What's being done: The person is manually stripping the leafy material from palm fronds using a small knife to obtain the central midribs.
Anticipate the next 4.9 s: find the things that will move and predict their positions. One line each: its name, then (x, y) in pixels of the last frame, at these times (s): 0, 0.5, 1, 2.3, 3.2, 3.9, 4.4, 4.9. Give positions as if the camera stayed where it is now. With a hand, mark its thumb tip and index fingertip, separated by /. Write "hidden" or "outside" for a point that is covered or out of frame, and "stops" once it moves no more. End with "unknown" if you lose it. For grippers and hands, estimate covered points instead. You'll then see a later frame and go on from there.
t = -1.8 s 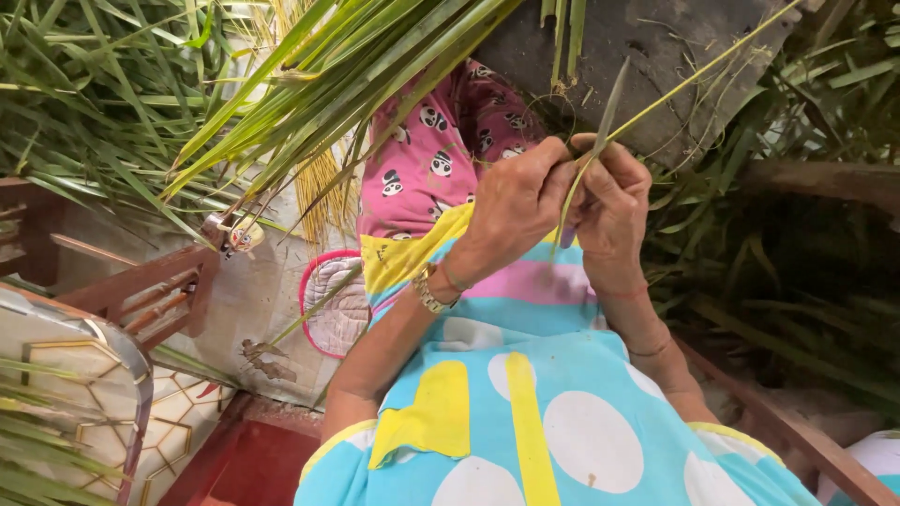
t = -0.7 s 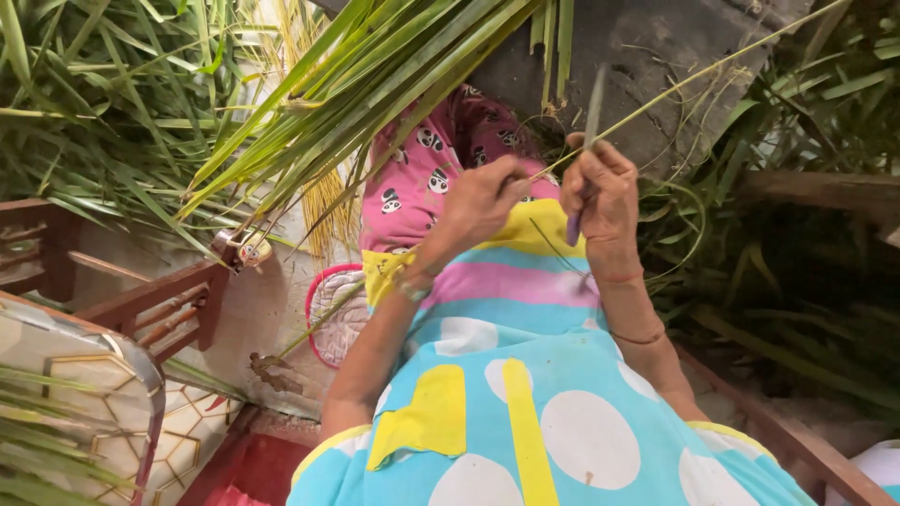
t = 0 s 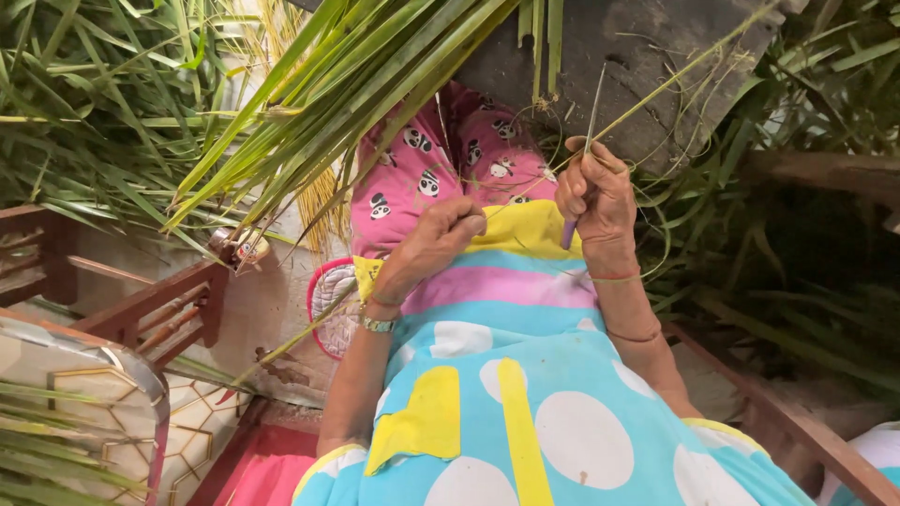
small knife with purple handle: (585, 155) (570, 163) (565, 160) (636, 150) (551, 174) (579, 156) (543, 174) (535, 180)
thin palm leaf midrib: (541, 179) (523, 190) (482, 226) (572, 174) (556, 159) (543, 172) (547, 168) (535, 178)
left hand: (483, 218)/(489, 229) (537, 183)/(538, 188) (543, 175)/(542, 177) (530, 197)/(531, 205) (536, 172)/(539, 174) (500, 203)/(501, 214) (529, 181)/(526, 181) (501, 208)/(498, 214)
right hand: (580, 159)/(569, 142) (566, 168)/(555, 150) (561, 165)/(550, 150) (631, 143)/(623, 142) (548, 177)/(544, 154) (571, 158)/(559, 144) (533, 184)/(529, 158) (537, 190)/(530, 171)

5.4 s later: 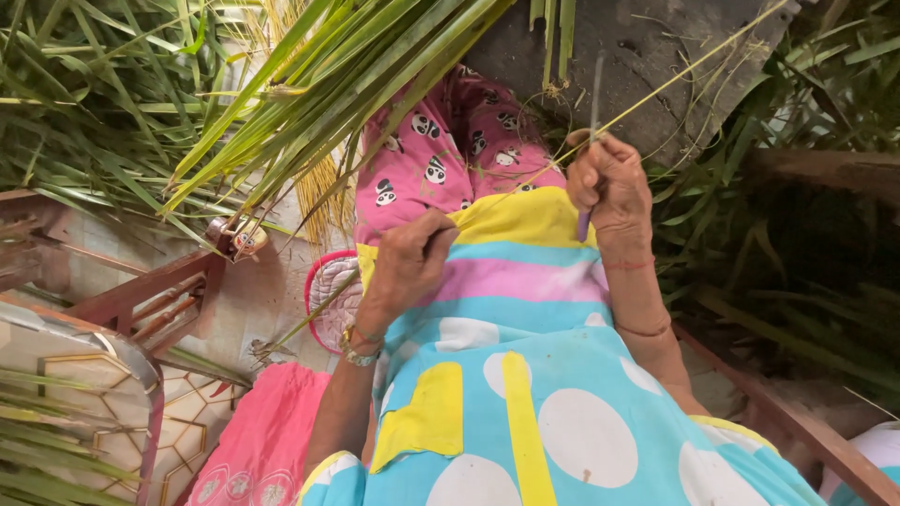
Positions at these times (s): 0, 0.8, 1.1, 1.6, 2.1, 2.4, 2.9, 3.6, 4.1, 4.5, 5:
small knife with purple handle: (591, 145) (569, 150) (566, 148) (563, 146) (593, 136) (556, 151) (604, 130) (541, 155) (568, 143) (595, 131) (535, 167)
thin palm leaf midrib: (541, 171) (524, 171) (500, 186) (486, 193) (530, 154) (517, 164) (530, 157) (520, 151) (499, 168) (528, 154) (523, 159)
left hand: (454, 232)/(453, 237) (490, 196)/(492, 203) (452, 223)/(458, 231) (405, 245)/(414, 254) (391, 244)/(396, 242) (440, 216)/(442, 222) (362, 254)/(367, 256) (507, 158)/(511, 165) (425, 216)/(433, 219) (414, 218)/(418, 218) (501, 174)/(499, 181)
right hand: (588, 147)/(573, 138) (564, 156)/(552, 135) (565, 153)/(550, 134) (562, 150)/(548, 134) (581, 141)/(571, 117) (552, 152)/(544, 142) (607, 124)/(589, 108) (538, 157)/(529, 139) (568, 138)/(554, 121) (593, 125)/(581, 107) (532, 169)/(524, 148)

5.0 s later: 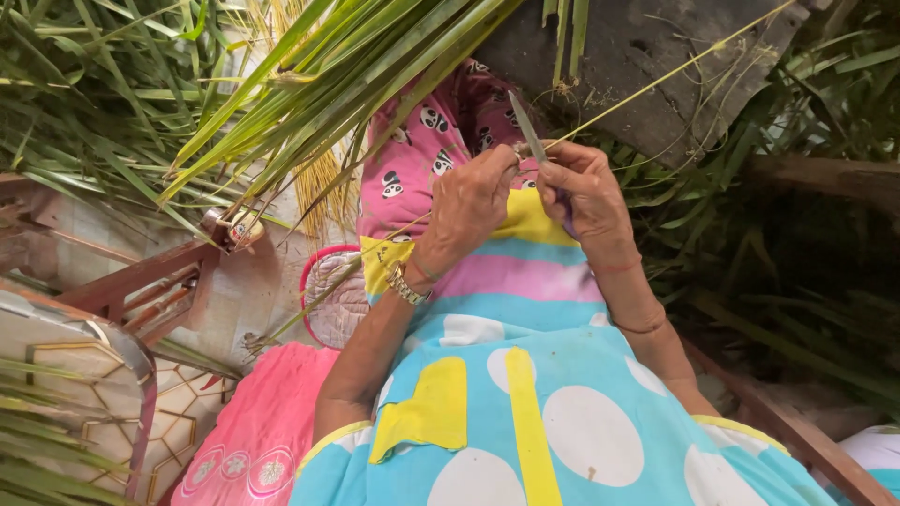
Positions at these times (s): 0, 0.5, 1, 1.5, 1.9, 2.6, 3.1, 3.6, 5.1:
small knife with purple handle: (543, 163) (577, 146) (603, 133) (565, 152) (593, 139) (550, 158) (579, 143) (584, 137) (523, 188)
thin palm leaf midrib: (532, 155) (517, 172) (532, 165) (527, 157) (506, 178) (503, 175) (496, 186) (425, 232) (196, 433)
left hand: (510, 169)/(507, 176) (462, 211)/(465, 216) (426, 232)/(432, 222) (525, 164)/(525, 168) (446, 217)/(450, 219) (519, 165)/(522, 172) (462, 212)/(467, 218) (396, 245)/(404, 248) (137, 463)/outside
right hand: (540, 166)/(532, 144) (567, 148)/(558, 134) (600, 128)/(586, 116) (560, 152)/(554, 142) (593, 133)/(577, 116) (547, 162)/(537, 145) (574, 144)/(560, 130) (582, 135)/(565, 121) (525, 197)/(498, 183)

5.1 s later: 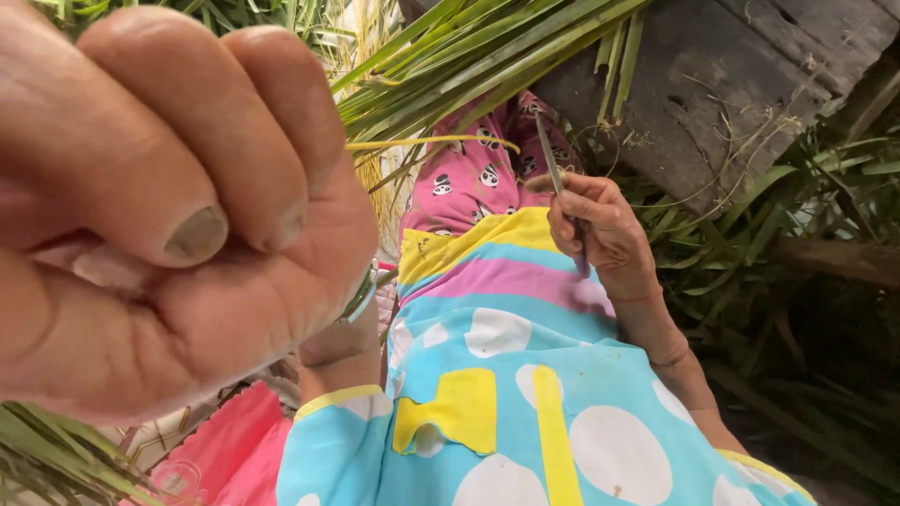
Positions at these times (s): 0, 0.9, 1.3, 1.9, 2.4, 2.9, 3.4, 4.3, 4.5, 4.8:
small knife with purple handle: (560, 193) (634, 141) (616, 161) (570, 171) (597, 162) (669, 149) (805, 178) (619, 162) (639, 150) (678, 151)
thin palm leaf midrib: (359, 146) (378, 162) (423, 207) (470, 212) (461, 218) (477, 219) (478, 216) (463, 231) stops
left hand: (309, 170)/(178, 202) (351, 147)/(379, 136) (478, 216)/(481, 215) (538, 184)/(544, 184) (533, 189)/(540, 193) (548, 194)/(549, 206) (547, 186)/(541, 202) (548, 189)/(554, 191) (542, 195)/(549, 198) (539, 192)/(550, 199)
right hand: (561, 200)/(538, 186) (645, 128)/(627, 131) (621, 150)/(608, 156) (565, 173)/(566, 158) (591, 161)/(592, 152) (665, 143)/(663, 143) (791, 139)/(790, 148) (611, 154)/(609, 155) (635, 138)/(625, 136) (698, 116)/(688, 114)

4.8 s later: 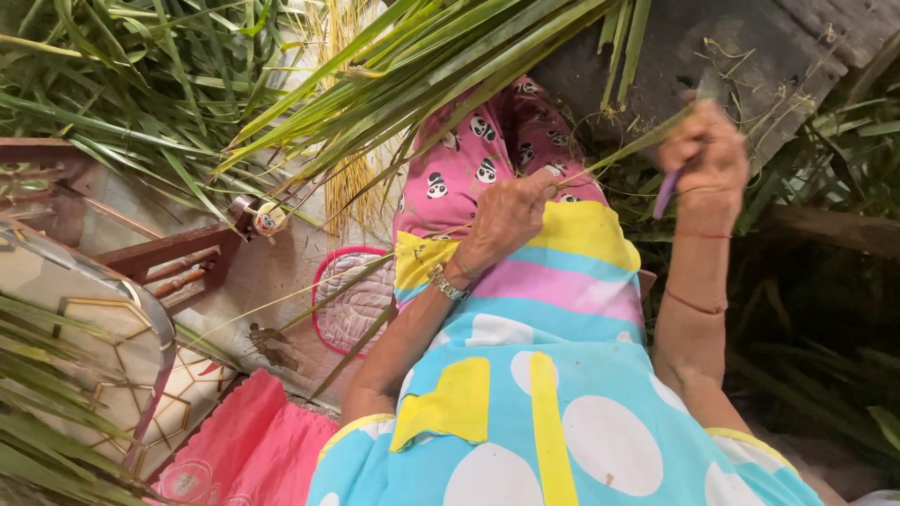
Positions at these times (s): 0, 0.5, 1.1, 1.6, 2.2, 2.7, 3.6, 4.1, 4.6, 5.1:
small knife with purple handle: (689, 138) (574, 167) (694, 116) (610, 148) (639, 135) (747, 100) (596, 148) (582, 152) (674, 99) (612, 129)
thin palm leaf midrib: (464, 225) (467, 225) (478, 220) (477, 214) (465, 226) (474, 212) (554, 170) (548, 162) (524, 180) (522, 182)
left hand: (541, 188)/(552, 194) (555, 173)/(555, 176) (554, 185)/(555, 189) (546, 171)/(546, 173) (545, 184)/(546, 185) (534, 177)/(534, 190) (544, 175)/(551, 179) (539, 170)/(545, 176) (528, 182)/(534, 188) (533, 178)/(540, 183)
right hand: (712, 99)/(702, 97) (573, 171)/(574, 156) (691, 101)/(678, 97) (609, 144)/(612, 143) (632, 125)/(625, 129) (737, 84)/(727, 89) (589, 147)/(586, 145) (582, 150)/(584, 153) (667, 91)/(654, 84) (612, 122)/(614, 127)

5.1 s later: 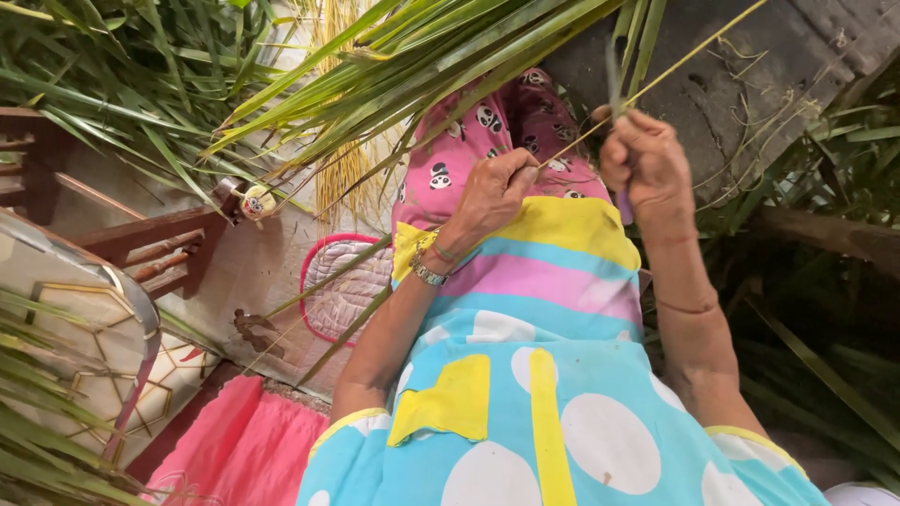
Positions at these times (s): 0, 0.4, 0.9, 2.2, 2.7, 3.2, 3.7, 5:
small knife with purple handle: (617, 126) (555, 167) (645, 117) (619, 146) (606, 152) (751, 106) (623, 143) (605, 157)
thin palm leaf midrib: (523, 177) (542, 167) (497, 195) (456, 234) (457, 225) (440, 252) (460, 241) (459, 239)
left hand: (535, 173)/(542, 179) (535, 167)/(543, 175) (528, 178)/(530, 184) (545, 176)/(543, 181) (547, 175)/(543, 184) (527, 186)/(521, 203) (551, 184)/(552, 196) (539, 181)/(545, 196)
right hand: (618, 119)/(620, 125) (564, 163)/(561, 155) (636, 115)/(626, 105) (623, 132)/(623, 123) (605, 149)/(596, 143) (739, 87)/(730, 93) (626, 130)/(620, 136) (603, 160)/(597, 147)

